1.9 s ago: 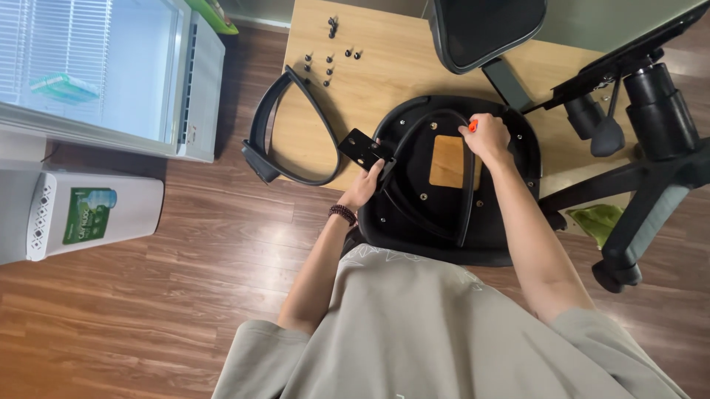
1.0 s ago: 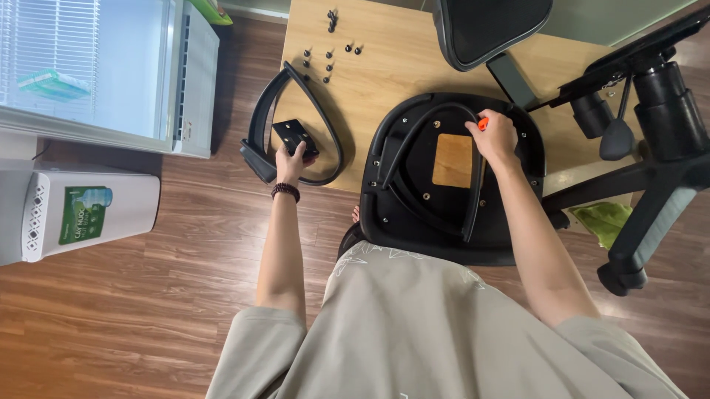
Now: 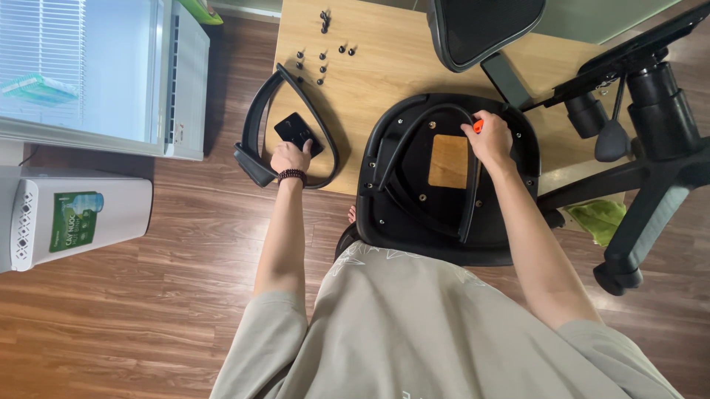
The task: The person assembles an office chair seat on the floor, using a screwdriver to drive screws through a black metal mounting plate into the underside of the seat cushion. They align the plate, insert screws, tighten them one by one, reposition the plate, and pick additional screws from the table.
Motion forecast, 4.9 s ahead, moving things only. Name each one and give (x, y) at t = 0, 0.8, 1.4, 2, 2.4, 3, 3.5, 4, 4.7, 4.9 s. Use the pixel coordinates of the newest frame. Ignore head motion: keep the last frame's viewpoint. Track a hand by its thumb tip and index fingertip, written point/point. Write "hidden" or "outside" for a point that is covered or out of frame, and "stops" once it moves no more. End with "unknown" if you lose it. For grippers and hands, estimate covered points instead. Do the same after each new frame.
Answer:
black loop armrest: (430, 167) (431, 167) (427, 176) (356, 164) (296, 151) (291, 150) (295, 151) stops
black loop armrest with metal bracket: (286, 130) (286, 130) (285, 139) (227, 199) (256, 285) (271, 320) (262, 310) (188, 232) (402, 161) (451, 170)
orange and blue screwdriver: (478, 127) (484, 145) (477, 155) (397, 130) (319, 116) (310, 119) (316, 121) (341, 116) (512, 212) (533, 216)
left hand: (310, 139)/(286, 150) (256, 138)/(216, 131) (266, 168)/(242, 169) (221, 231)/(208, 232) (252, 306)/(261, 311) (276, 338)/(288, 343) (265, 333)/(277, 335) (189, 272)/(158, 277) (372, 164)/(383, 97) (442, 184)/(459, 128)
right hand: (461, 126)/(474, 119) (463, 144)/(483, 137) (463, 160)/(476, 167) (388, 141)/(394, 136) (320, 125)/(327, 129) (315, 126)/(317, 126) (317, 129)/(323, 121) (298, 99)/(302, 100) (492, 167)/(505, 139) (501, 197)/(538, 148)

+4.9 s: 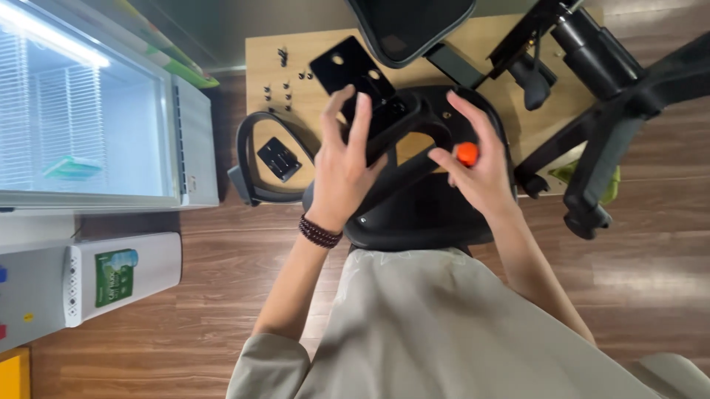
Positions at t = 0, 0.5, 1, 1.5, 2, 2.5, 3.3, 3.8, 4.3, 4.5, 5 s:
black loop armrest with metal bracket: (383, 139) (386, 167) (380, 166) (397, 171) (401, 172) (402, 171) (397, 173) stops
orange and blue screwdriver: (467, 161) (447, 168) (433, 153) (431, 137) (434, 121) (424, 145) (425, 141) (422, 138) (416, 143) (418, 140) (411, 140)
left hand: (383, 155)/(363, 94) (399, 179)/(332, 143) (388, 172)/(375, 154) (381, 156)/(410, 158) (385, 158)/(416, 169) (399, 167)/(415, 170) (403, 170)/(408, 169) (409, 174)/(411, 172) (410, 173)/(411, 177) (412, 174)/(413, 177) (414, 174)/(412, 171)
right hand: (433, 152)/(452, 100) (414, 146)/(404, 132) (398, 147)/(386, 133) (394, 122)/(385, 124) (428, 97)/(430, 70) (412, 143)/(419, 112) (426, 150)/(430, 110) (423, 145)/(430, 106) (413, 150)/(415, 113) (416, 146)/(421, 109) (408, 151)/(413, 107)

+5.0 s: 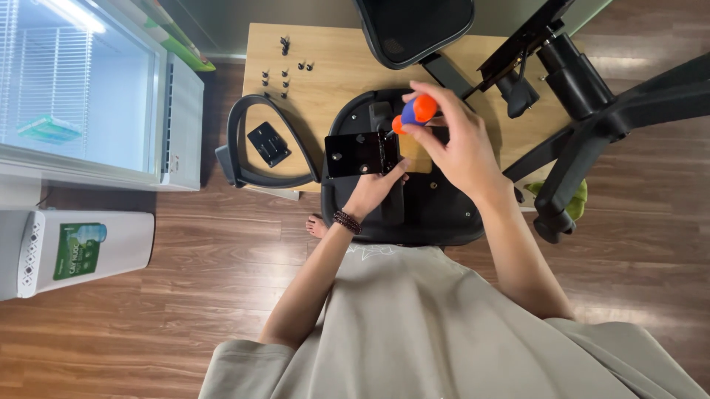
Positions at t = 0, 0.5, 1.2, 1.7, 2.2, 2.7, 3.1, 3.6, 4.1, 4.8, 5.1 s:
black loop armrest with metal bracket: (386, 158) (388, 160) (387, 159) (382, 156) (385, 155) (398, 172) (416, 169) stops
orange and blue screwdriver: (409, 117) (396, 119) (403, 122) (402, 107) (402, 100) (446, 113) (454, 117) (450, 108) (467, 112) (466, 111) (459, 110)
left hand: (407, 162)/(405, 161) (410, 163)/(410, 161) (411, 162)/(409, 163) (404, 159)/(402, 161) (403, 155)/(402, 158) (419, 164)/(421, 163) (434, 165)/(433, 166) (436, 168)/(435, 171) stops
right hand: (405, 129)/(414, 84) (391, 130)/(393, 95) (401, 125)/(405, 104) (399, 109)/(411, 91) (409, 102)/(414, 80) (442, 118)/(457, 108) (447, 128)/(459, 114) (453, 112)/(457, 97) (465, 116)/(486, 107) (464, 120)/(481, 101) (459, 118)/(477, 85)

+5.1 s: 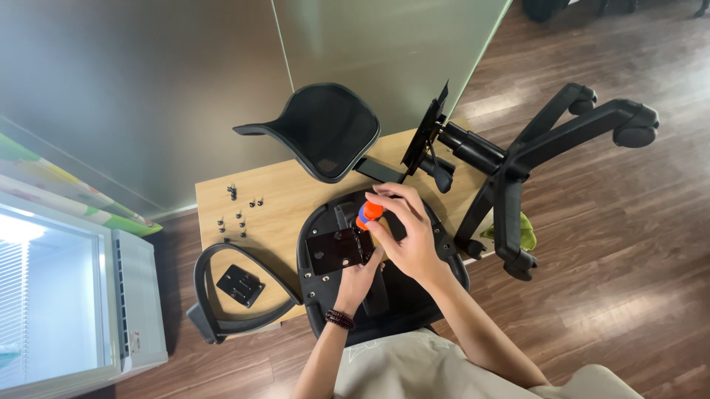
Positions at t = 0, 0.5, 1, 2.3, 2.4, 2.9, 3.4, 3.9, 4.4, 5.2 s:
orange and blue screwdriver: (366, 216) (370, 220) (367, 217) (361, 221) (359, 219) (353, 217) stops
left hand: (382, 250)/(381, 250) (381, 251)/(380, 251) (380, 249)/(379, 253) (376, 248)/(375, 254) (376, 249)/(375, 255) (362, 245)/(369, 257) (362, 247)/(368, 259) (363, 244)/(371, 256) stops
right hand: (369, 221)/(370, 196) (374, 219)/(379, 200) (372, 217)/(373, 200) (359, 221)/(367, 206) (359, 219)/(365, 202) (356, 213)/(356, 197) (355, 214)/(355, 199) (357, 212)/(353, 193) (359, 215)/(356, 197) (361, 213)/(358, 198)

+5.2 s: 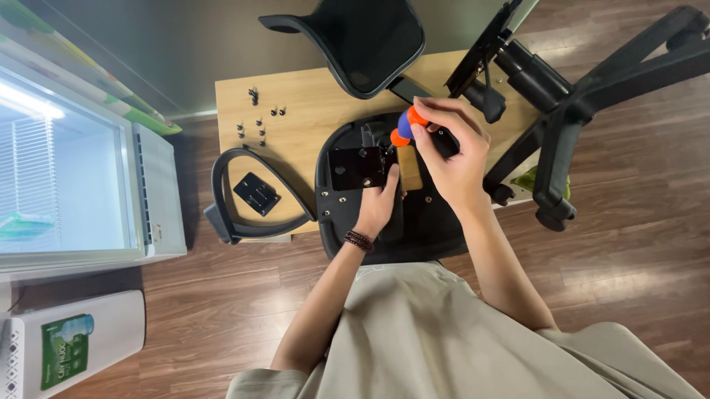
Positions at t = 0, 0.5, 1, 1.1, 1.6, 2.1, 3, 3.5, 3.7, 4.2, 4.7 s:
right hand: (415, 125)/(418, 105) (413, 124)/(418, 102) (417, 119)/(426, 105) (418, 116)/(425, 94) (419, 118)/(436, 101) (415, 123)/(430, 105) (403, 119)/(407, 101) (402, 115)/(394, 92) (399, 118)/(402, 99) (402, 122)/(410, 108) (413, 108)/(413, 91)

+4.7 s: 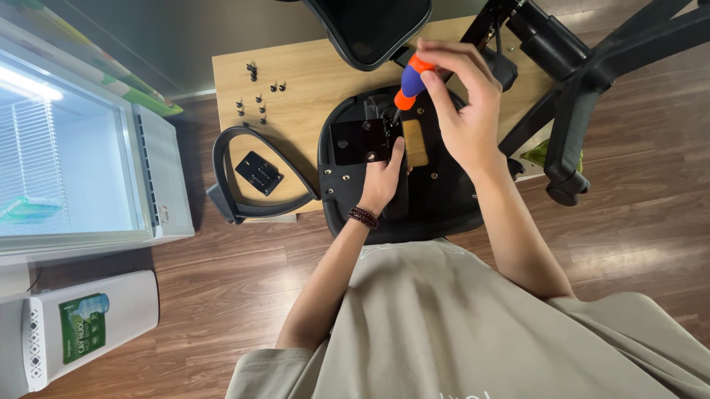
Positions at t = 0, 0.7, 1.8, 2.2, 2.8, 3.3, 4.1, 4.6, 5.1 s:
orange and blue screwdriver: (409, 89) (414, 89) (416, 93) (413, 93) (420, 88) (427, 99) (436, 101) (437, 84) (418, 120)
right hand: (420, 75)/(420, 55) (427, 77)/(426, 56) (423, 83)/(431, 65) (418, 84)/(416, 65) (434, 79)/(432, 55) (434, 86)/(424, 62) (431, 106)/(448, 59) (434, 88)/(452, 35) (393, 127)/(411, 124)

